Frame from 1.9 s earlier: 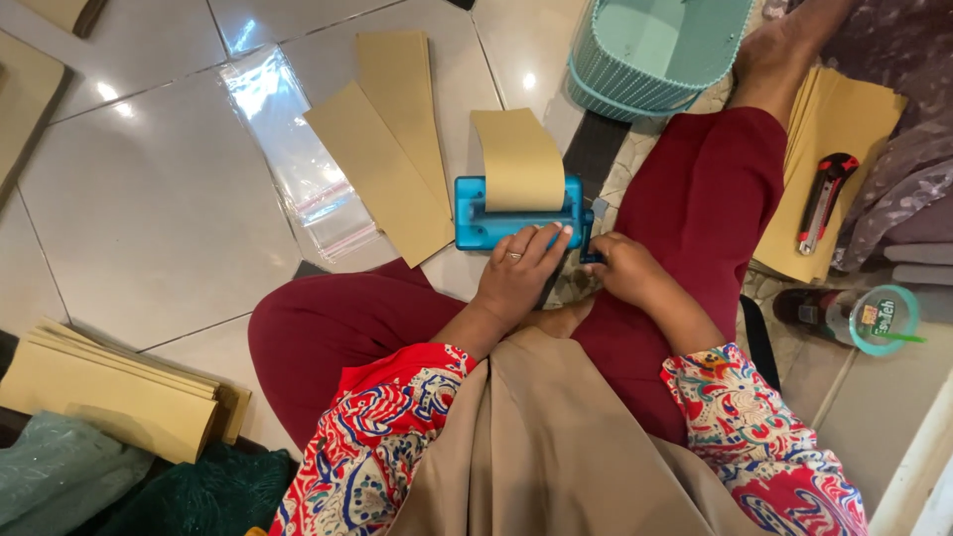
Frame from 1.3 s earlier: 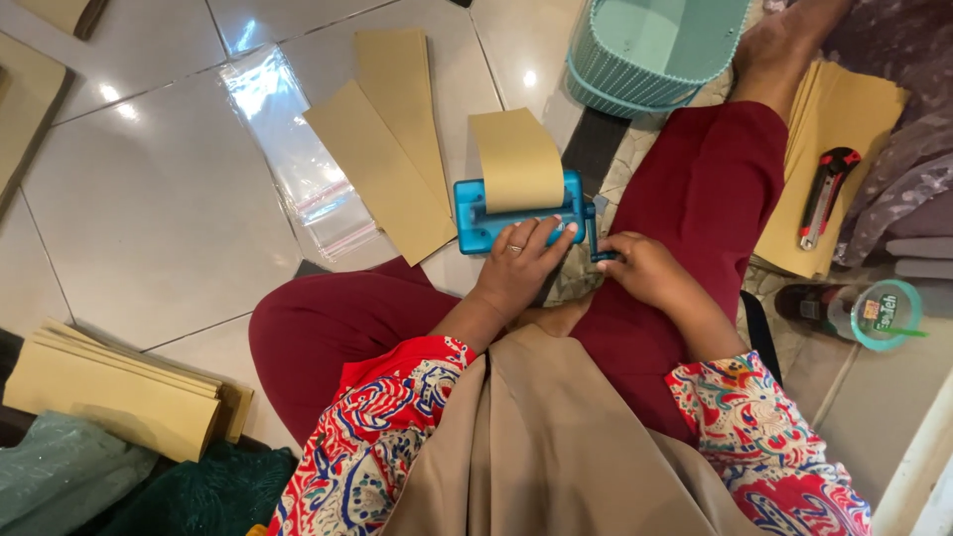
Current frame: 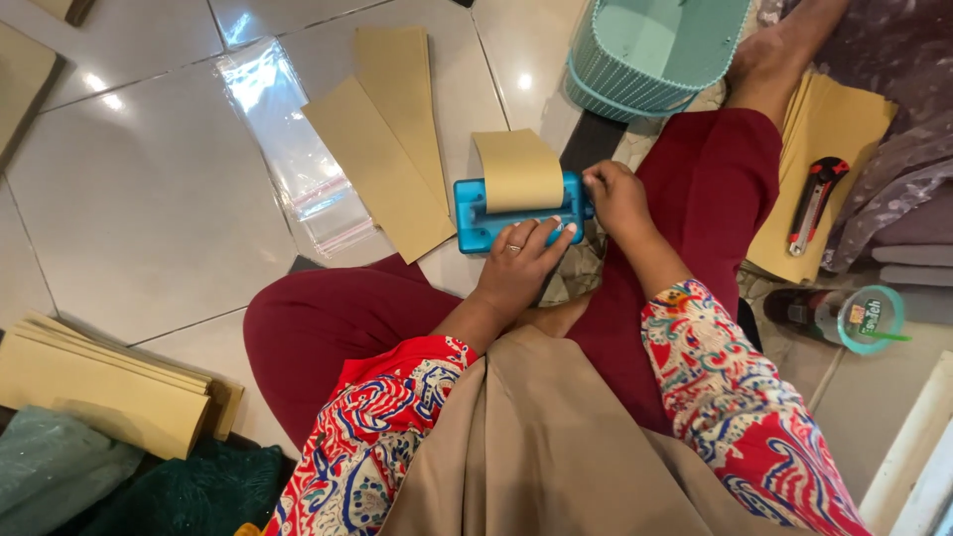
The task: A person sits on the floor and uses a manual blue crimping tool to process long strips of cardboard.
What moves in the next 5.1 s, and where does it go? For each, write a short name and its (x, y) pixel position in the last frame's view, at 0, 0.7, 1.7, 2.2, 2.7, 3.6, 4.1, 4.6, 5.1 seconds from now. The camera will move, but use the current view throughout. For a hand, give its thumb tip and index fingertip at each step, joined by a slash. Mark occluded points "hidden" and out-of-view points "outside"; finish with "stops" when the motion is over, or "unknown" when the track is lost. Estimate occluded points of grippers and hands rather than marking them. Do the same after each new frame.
tan cardboard strip: (520, 165) (523, 165) (521, 154) (521, 150) (527, 144) (529, 146) (545, 174) (544, 201) (537, 208)
right hand: (586, 178)/(585, 174) (598, 263)/(598, 246) (579, 161)/(583, 170) (590, 233)/(589, 218) (601, 264)/(601, 248) (605, 147)/(612, 143) (591, 213)/(585, 204) (594, 267)/(596, 248) (609, 260)/(609, 244)

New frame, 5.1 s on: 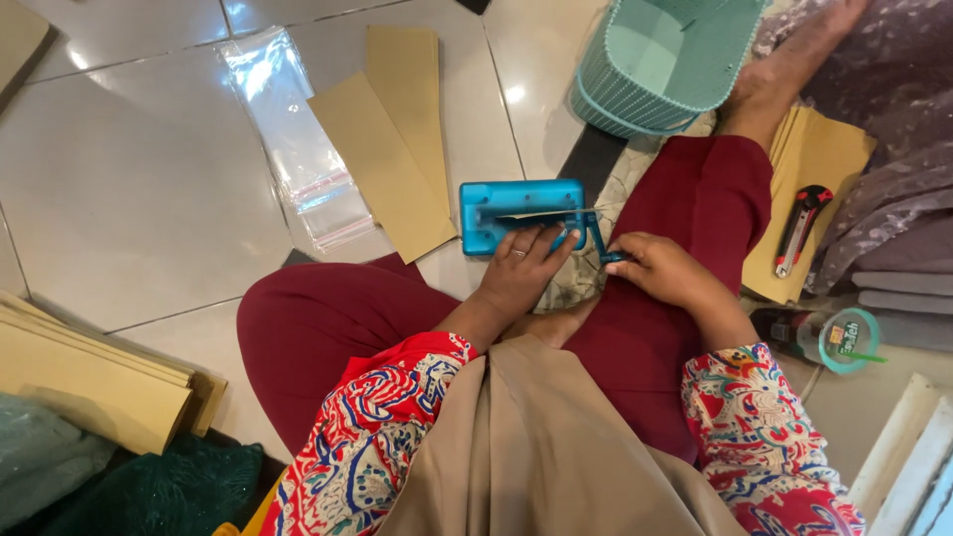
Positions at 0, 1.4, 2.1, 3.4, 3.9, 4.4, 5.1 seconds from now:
right hand: (608, 270)/(608, 255) (589, 261)/(591, 246) (615, 257)/(609, 253) (595, 226)/(586, 211) (600, 276)/(600, 262) (617, 183)/(622, 196) (586, 216)/(581, 219)

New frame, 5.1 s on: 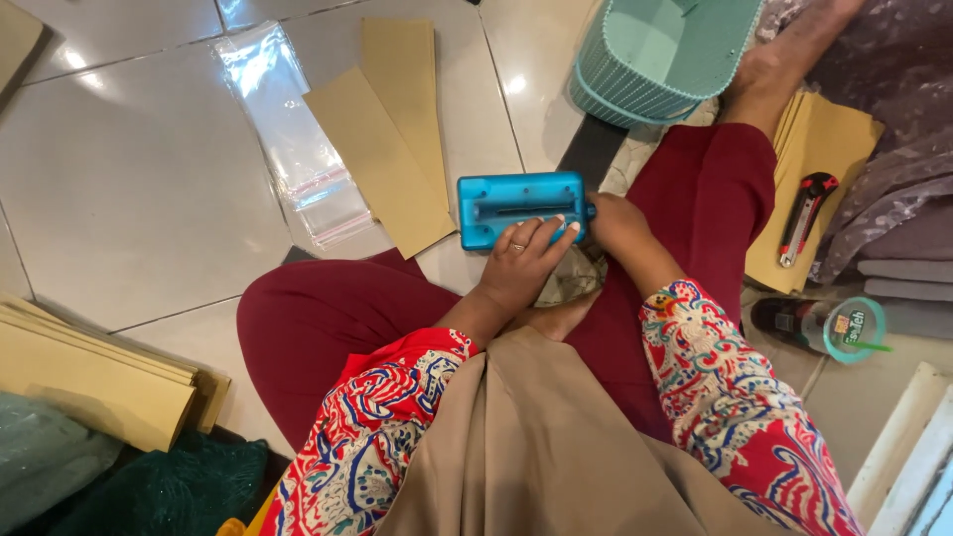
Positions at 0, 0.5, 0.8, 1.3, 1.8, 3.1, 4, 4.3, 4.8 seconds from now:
tan cardboard strip: (380, 161) (380, 161) (380, 161) (380, 161) (383, 161) (528, 82) (539, 137) (541, 136) (535, 152)
left hand: (559, 242)/(574, 229) (561, 241)/(574, 229) (558, 241)/(573, 228) (521, 203)/(507, 167) (370, 156)/(315, 129) (494, 172)/(487, 169) (505, 180)/(498, 188) (506, 183)/(497, 190) (509, 180)/(504, 185)
right hand: (585, 207)/(580, 210) (606, 262)/(601, 255) (622, 211)/(615, 225) (658, 167)/(629, 168) (633, 162)/(618, 162) (567, 144)/(569, 140) (575, 180)/(576, 161) (576, 185)/(582, 160) (577, 191)/(597, 133)

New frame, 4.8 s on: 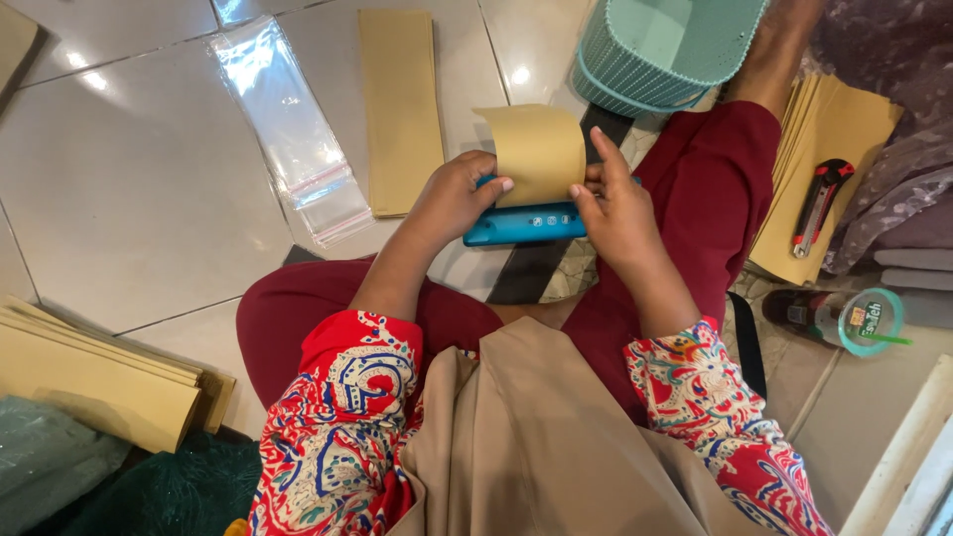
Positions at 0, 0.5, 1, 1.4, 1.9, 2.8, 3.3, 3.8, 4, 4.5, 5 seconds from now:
left hand: (510, 179)/(505, 183) (509, 173)/(508, 171) (509, 173)/(507, 171) (507, 175)/(504, 174) (537, 226)/(550, 210) (576, 239)/(588, 230) stops
right hand: (579, 188)/(599, 128) (632, 186)/(626, 165) (621, 158)/(611, 150) (595, 150)/(594, 153) (584, 174)/(584, 170) (596, 257)/(597, 239) (611, 261)/(611, 245) (622, 202)/(625, 186) (605, 155)/(613, 145) (592, 220)/(593, 212) (611, 255)/(610, 239)

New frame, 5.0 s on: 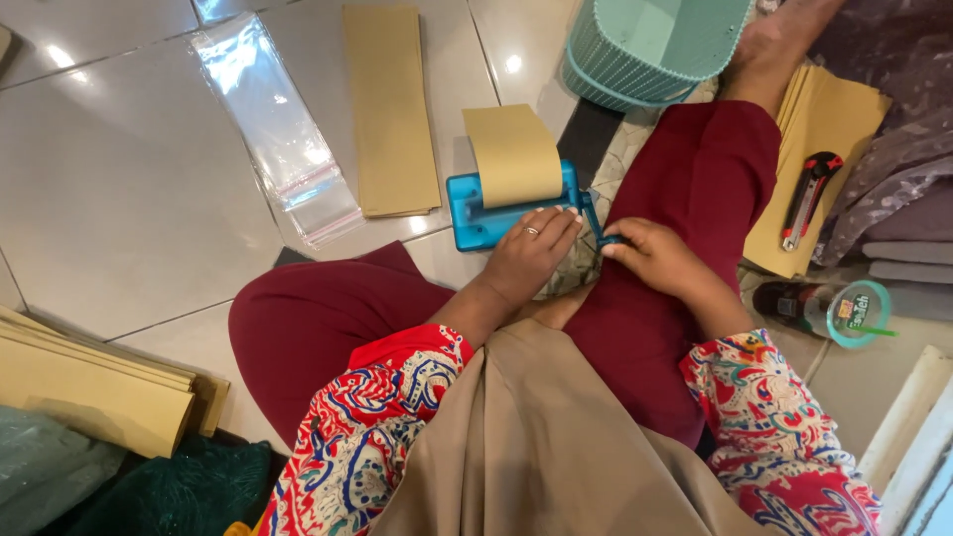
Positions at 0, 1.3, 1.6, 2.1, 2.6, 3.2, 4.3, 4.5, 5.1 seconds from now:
tan cardboard strip: (515, 153) (515, 135) (516, 133) (520, 146) (538, 206) (535, 209) (527, 201) stops
right hand: (603, 251)/(602, 235) (600, 253)/(599, 236) (610, 238)/(608, 233) (599, 143)/(597, 149) (577, 214)/(581, 210) (614, 229)/(608, 226) (600, 252)/(597, 238) (612, 253)/(606, 240) (587, 149)/(598, 131)

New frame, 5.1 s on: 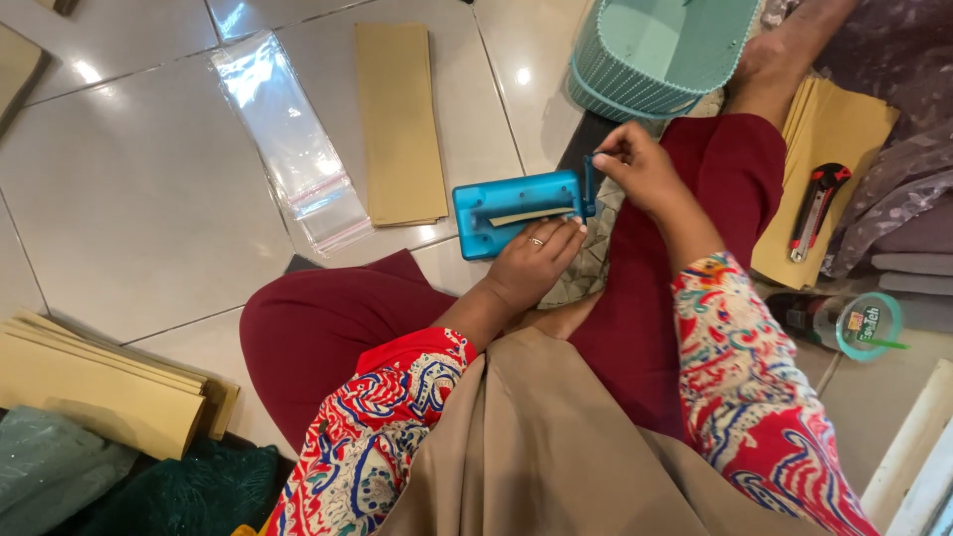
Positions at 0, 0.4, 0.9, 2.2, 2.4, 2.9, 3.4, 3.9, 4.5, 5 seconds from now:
blue hand-crank crimping tool: (518, 214) (520, 214) (519, 214) (521, 213) (521, 214) (520, 211) (523, 219) (548, 315) (532, 216) (513, 225)
left hand: (575, 242)/(582, 230) (578, 241)/(583, 231) (580, 242)/(584, 230) (582, 241)/(585, 231) (580, 241)/(584, 231) (581, 243)/(586, 230) (473, 231)/(468, 181) (356, 237)/(327, 213) (361, 200)/(362, 192) (449, 282)/(425, 197)
right hand: (594, 160)/(604, 142) (595, 228)/(596, 220) (619, 256)/(613, 247) (606, 266)/(607, 246) (619, 237)/(616, 229) (588, 153)/(587, 170) (635, 185)/(640, 161) (545, 170)/(535, 144) (563, 207)/(553, 178) (526, 279)/(500, 191)

